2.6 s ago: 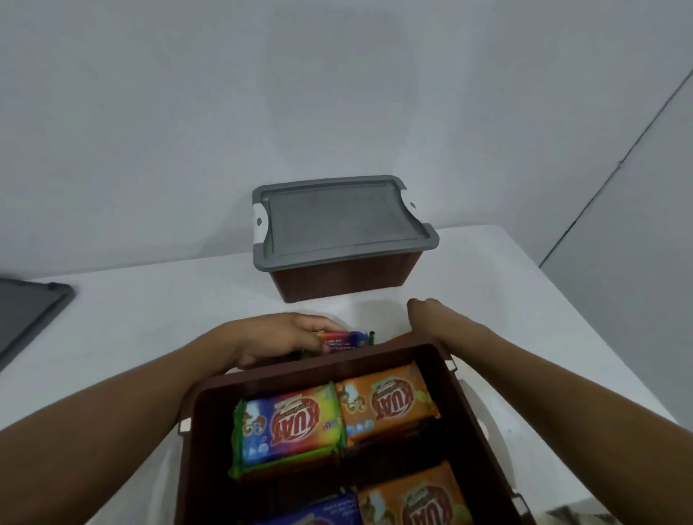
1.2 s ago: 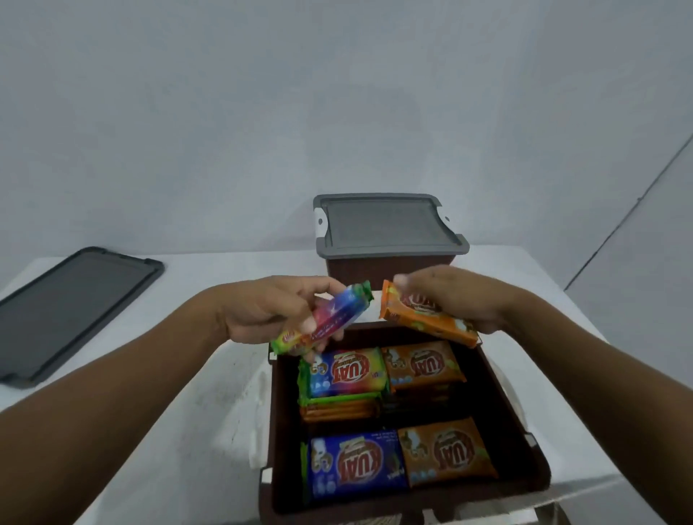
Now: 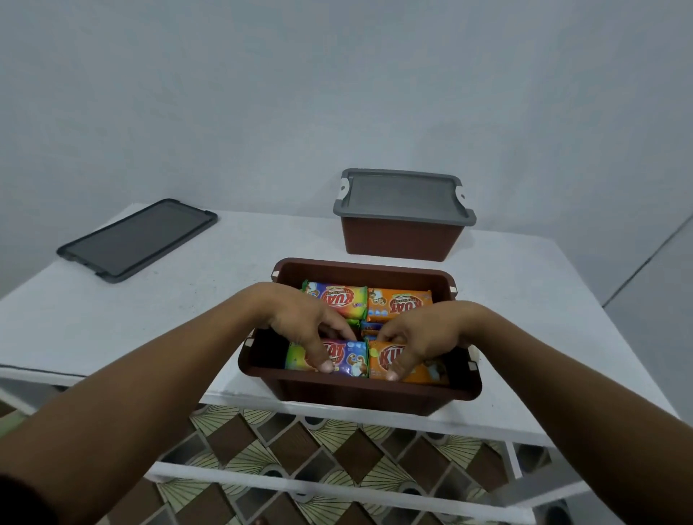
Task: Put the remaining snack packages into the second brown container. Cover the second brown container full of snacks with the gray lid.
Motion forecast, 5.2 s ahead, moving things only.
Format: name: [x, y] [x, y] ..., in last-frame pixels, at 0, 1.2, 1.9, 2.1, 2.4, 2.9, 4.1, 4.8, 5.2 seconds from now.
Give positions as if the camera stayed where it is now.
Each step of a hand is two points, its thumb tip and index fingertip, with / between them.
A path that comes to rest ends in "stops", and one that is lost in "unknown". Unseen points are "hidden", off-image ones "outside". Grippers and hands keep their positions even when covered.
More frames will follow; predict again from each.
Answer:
gray plastic lid: [139, 237] [139, 237] [139, 237] [139, 237] [159, 247] [165, 253] [317, 187] [364, 287] [358, 307]
left hand: [331, 371]/[354, 345] [321, 252]/[322, 254] [105, 232]/[113, 225] [93, 232]/[83, 233] [70, 256]/[72, 260] [89, 260]/[83, 267] [196, 173]/[200, 173] [265, 256]/[261, 255] [267, 280]/[265, 272]
right hand: [384, 373]/[376, 353] [335, 254]/[331, 257] [178, 191]/[178, 192] [178, 188]/[171, 188] [177, 195]/[177, 198] [182, 202]/[193, 203] [404, 176]/[402, 173] [490, 280]/[487, 274] [464, 298]/[465, 293]

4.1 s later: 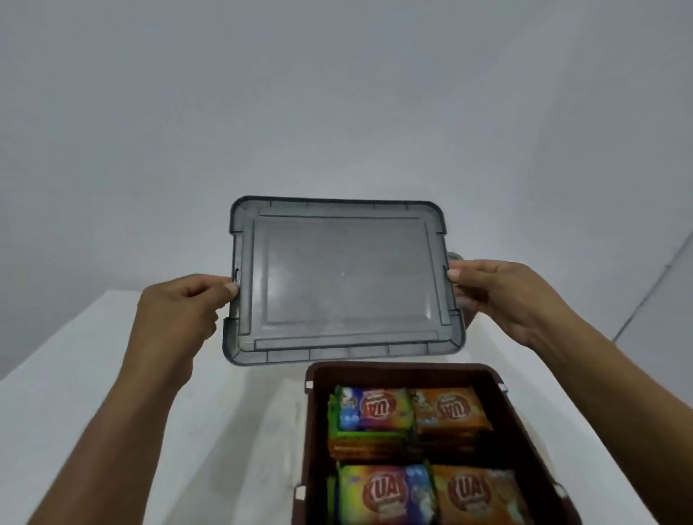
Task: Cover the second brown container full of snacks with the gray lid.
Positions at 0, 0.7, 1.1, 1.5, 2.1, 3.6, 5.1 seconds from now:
gray plastic lid: [343, 279] [436, 404] [420, 424] [424, 430] [416, 438] [415, 435] [259, 320]
brown plastic container: [417, 460] [417, 460] [417, 460] [417, 460] [417, 460] [417, 460] [267, 372]
left hand: [232, 284]/[237, 283] [322, 381]/[315, 378] [315, 403]/[310, 391] [318, 400]/[314, 389] [320, 414]/[311, 403] [378, 423]/[313, 370] [165, 286]/[166, 316]
right hand: [451, 276]/[445, 271] [565, 388]/[555, 378] [533, 405]/[530, 398] [538, 410]/[534, 400] [528, 414]/[529, 391] [478, 423]/[508, 378] [347, 292]/[349, 312]

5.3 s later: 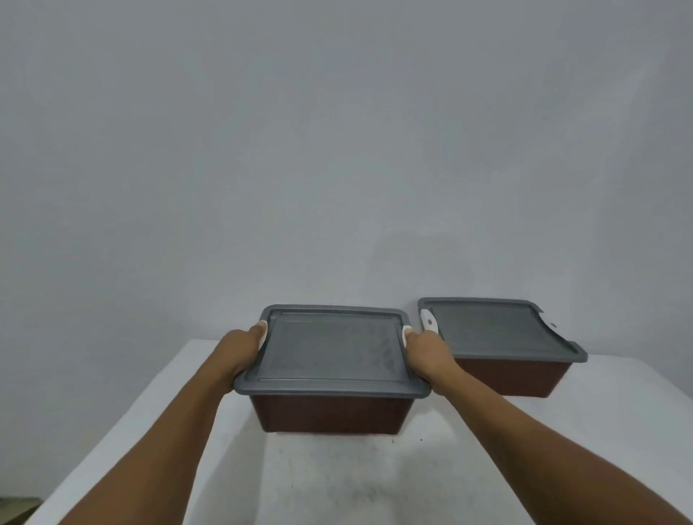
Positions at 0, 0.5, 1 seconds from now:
gray plastic lid: [335, 347] [341, 327] [339, 326]
brown plastic container: [332, 397] [336, 363] [336, 359]
left hand: [261, 318]/[259, 343] [282, 304]/[280, 326] [284, 302]/[278, 322]
right hand: [411, 329]/[415, 336] [412, 315]/[408, 315] [406, 312]/[402, 307]

